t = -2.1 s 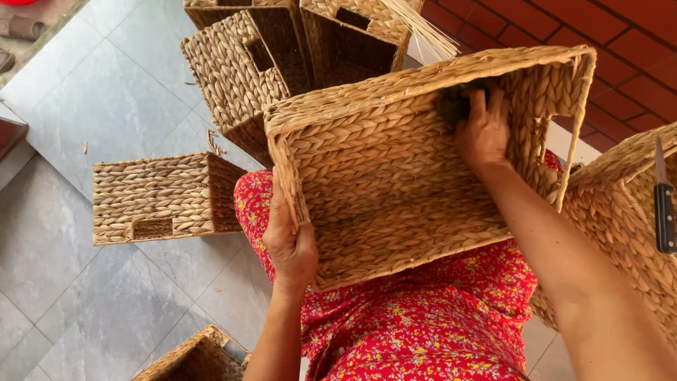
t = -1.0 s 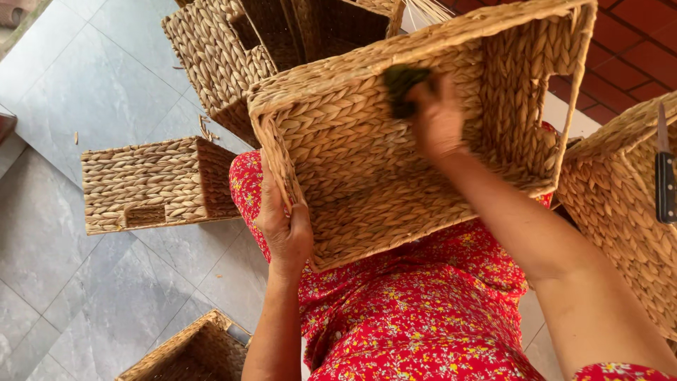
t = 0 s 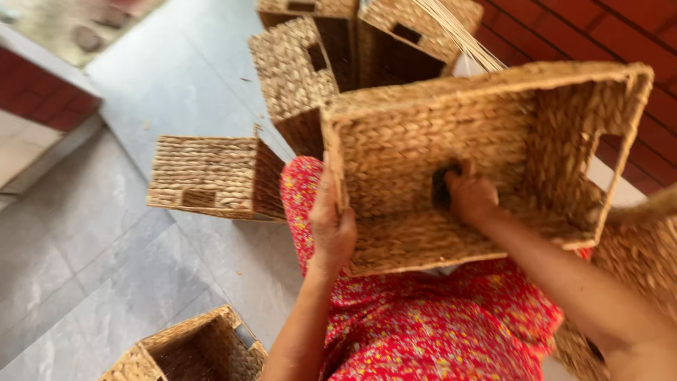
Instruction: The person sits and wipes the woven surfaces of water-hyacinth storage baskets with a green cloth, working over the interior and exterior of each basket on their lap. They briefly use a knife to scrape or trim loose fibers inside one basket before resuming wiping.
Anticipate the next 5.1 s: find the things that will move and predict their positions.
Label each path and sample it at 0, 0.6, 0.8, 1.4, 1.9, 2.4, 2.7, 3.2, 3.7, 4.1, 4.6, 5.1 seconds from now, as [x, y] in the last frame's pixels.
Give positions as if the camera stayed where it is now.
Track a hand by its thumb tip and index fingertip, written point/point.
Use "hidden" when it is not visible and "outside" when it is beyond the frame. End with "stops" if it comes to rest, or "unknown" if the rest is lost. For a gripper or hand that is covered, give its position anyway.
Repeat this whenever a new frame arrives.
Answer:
woven water-hyacinth basket: [476, 169] [485, 162] [484, 162] [480, 161] [483, 160] [480, 159] [484, 161] [485, 159] [486, 160] [486, 158] [479, 158] [466, 164]
green cloth: [446, 187] [405, 190] [494, 167] [355, 166] [509, 122] [395, 124] [384, 123] [469, 107] [404, 127] [497, 98] [399, 126] [495, 115]
left hand: [341, 206]/[329, 158] [341, 198]/[326, 148] [345, 192]/[331, 146] [339, 194]/[328, 147] [346, 195]/[332, 148] [343, 198]/[329, 148] [342, 195]/[328, 148] [348, 190]/[336, 141] [344, 197]/[329, 150] [348, 198]/[336, 149] [343, 201]/[327, 158] [347, 204]/[324, 164]
right hand: [457, 196]/[456, 179] [425, 194]/[410, 187] [502, 175]/[492, 161] [365, 185]/[354, 170] [505, 135]/[515, 116] [397, 147]/[391, 124] [406, 139]/[385, 113] [471, 123]/[475, 94] [415, 147]/[397, 123] [494, 115]/[495, 86] [386, 155]/[369, 128] [468, 127]/[483, 85]

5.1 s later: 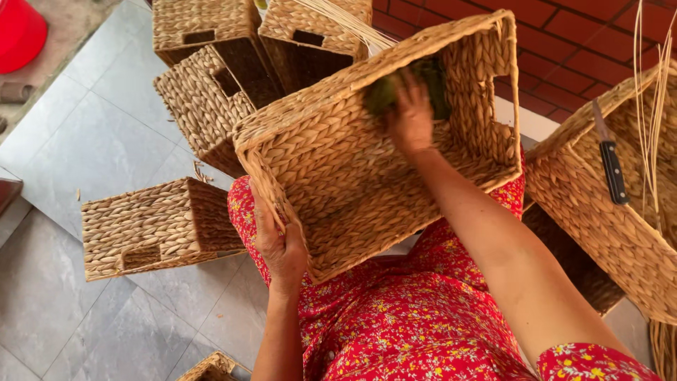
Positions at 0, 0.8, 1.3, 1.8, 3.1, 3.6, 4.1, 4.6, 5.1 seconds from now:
woven water-hyacinth basket: [386, 146] [385, 144] [380, 140] [379, 142] [392, 164] [381, 158] [390, 155] [384, 152] [384, 150]
green cloth: [404, 93] [421, 113] [341, 191] [430, 144] [433, 111] [294, 176] [420, 110] [310, 194] [432, 153]
left hand: [288, 216]/[252, 184] [291, 226]/[255, 190] [287, 225]/[249, 190] [284, 232]/[251, 200] [277, 245]/[243, 208] [273, 243]/[236, 207] [279, 239]/[242, 199] [276, 237]/[240, 201] [280, 232]/[243, 194]
right hand: [386, 110]/[384, 68] [418, 146]/[402, 127] [333, 225]/[314, 211] [436, 168]/[419, 151] [427, 92]/[434, 78] [303, 192]/[282, 183] [432, 126]/[421, 101] [318, 214]/[296, 207] [442, 165]/[427, 159]

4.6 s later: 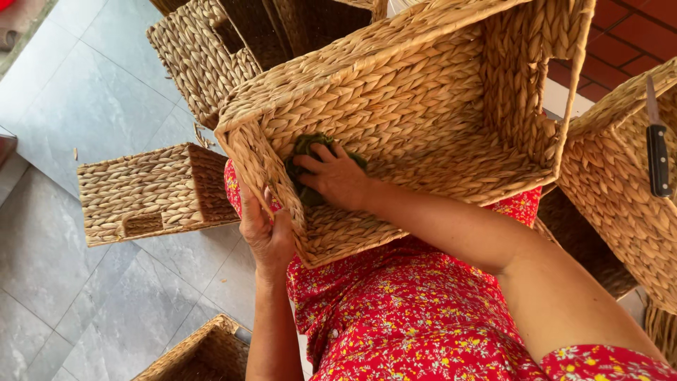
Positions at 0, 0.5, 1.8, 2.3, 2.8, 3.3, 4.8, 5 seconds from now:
green cloth: [317, 164] [451, 125] [339, 95] [414, 69] [378, 86] [350, 103] [412, 141] [335, 182]
left hand: [282, 210]/[243, 169] [285, 205]/[247, 162] [293, 208]/[254, 169] [279, 208]/[242, 164] [279, 206]/[247, 158] [279, 210]/[248, 166] [280, 201]/[244, 151] [279, 202]/[241, 153]
right hand: [325, 186]/[303, 178] [461, 138]/[445, 131] [342, 113]/[335, 80] [424, 86]/[411, 50] [378, 106]/[378, 62] [362, 129]/[348, 100] [391, 183]/[384, 164] [312, 218]/[298, 195]

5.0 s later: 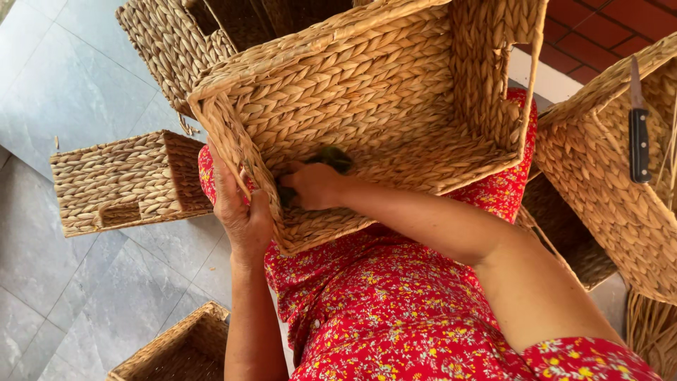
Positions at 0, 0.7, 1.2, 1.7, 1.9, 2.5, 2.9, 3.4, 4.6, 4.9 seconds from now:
woven water-hyacinth basket: [368, 111] [377, 113] [385, 101] [380, 102] [386, 101] [365, 106] [376, 106] [207, 122] [59, 293] [53, 278]
green cloth: [317, 169] [419, 136] [308, 177] [419, 126] [386, 140] [436, 128] [448, 106] [506, 112] [454, 126] [441, 133]
left hand: [254, 191]/[210, 139] [260, 186]/[224, 140] [259, 184]/[220, 135] [263, 174]/[228, 125] [262, 173]/[226, 126] [274, 164]/[233, 135] [283, 171]/[286, 168] [147, 225]/[155, 222] [101, 266]/[63, 251] [74, 255]/[45, 250]
right hand: [294, 206]/[280, 183] [424, 149]/[427, 141] [324, 190]/[312, 165] [430, 133]/[426, 114] [387, 152]/[379, 133] [441, 133]/[439, 114] [459, 117]/[459, 98] [548, 116]/[530, 73] [469, 118]/[462, 100] [456, 121]/[449, 107]

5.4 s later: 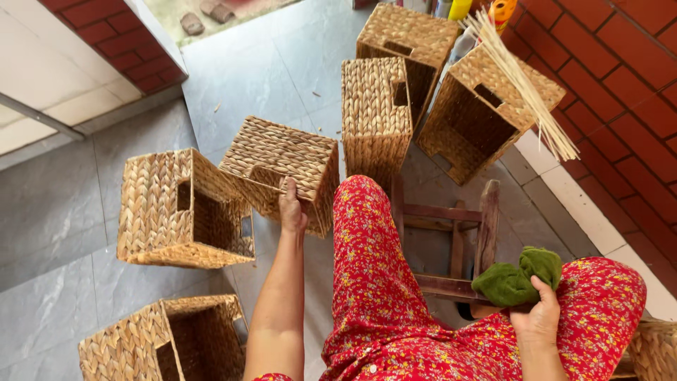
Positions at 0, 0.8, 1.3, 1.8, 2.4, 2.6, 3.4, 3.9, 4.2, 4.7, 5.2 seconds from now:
green cloth: [518, 278] [559, 278] [620, 305] outside [497, 279] [612, 292] [566, 278] [446, 294] [489, 320] [545, 340] [556, 319]
woven water-hyacinth basket: [280, 171] [427, 148] [516, 268] [543, 288] [539, 287] [543, 287] [547, 292] [542, 293] [547, 299] [529, 297] [544, 307]
left hand: [286, 171]/[291, 160] [335, 244]/[353, 206] [468, 231]/[467, 220] [516, 231]/[499, 222] [476, 183]/[481, 192] [484, 188]/[496, 194] [477, 195]/[490, 198] [461, 193]/[475, 196] [462, 199]/[474, 203] [450, 187]/[463, 190] [459, 202]/[471, 203]
right hand: [536, 276]/[535, 261] [595, 288]/[586, 259] [618, 306]/[589, 274] outside [487, 319]/[478, 264] [582, 308]/[602, 272] [535, 302]/[547, 264] [429, 353]/[407, 312] [485, 355]/[466, 333] [470, 372]/[473, 325] [514, 362]/[513, 330]

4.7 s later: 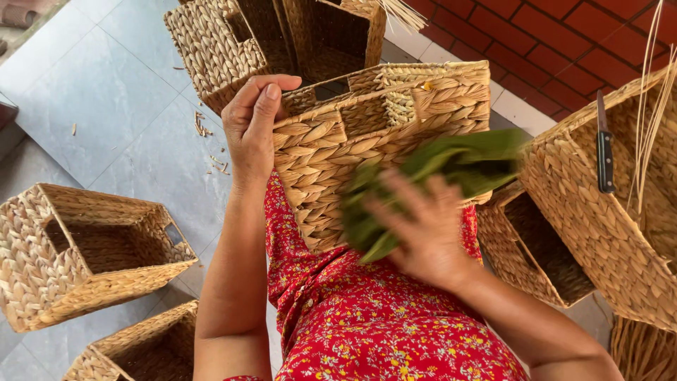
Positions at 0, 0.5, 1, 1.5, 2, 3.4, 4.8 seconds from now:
green cloth: [428, 188] [428, 166] [354, 187] [441, 147] [349, 178] [467, 172] [452, 151]
woven water-hyacinth basket: [381, 153] [392, 156] [386, 149] [395, 152] [400, 141] [391, 153] [399, 140]
left hand: [274, 85]/[292, 83] [287, 95]/[304, 93] [278, 94]/[300, 93] [301, 98]/[320, 97] [291, 85]/[311, 84] [283, 92]/[305, 93] [279, 78]/[302, 76]
right hand: [386, 246]/[367, 206] [415, 220]/[397, 193] [340, 247]/[308, 203] [443, 176]/[432, 145] [360, 228]/[319, 201] [463, 208]/[434, 189] [413, 201]/[389, 156]

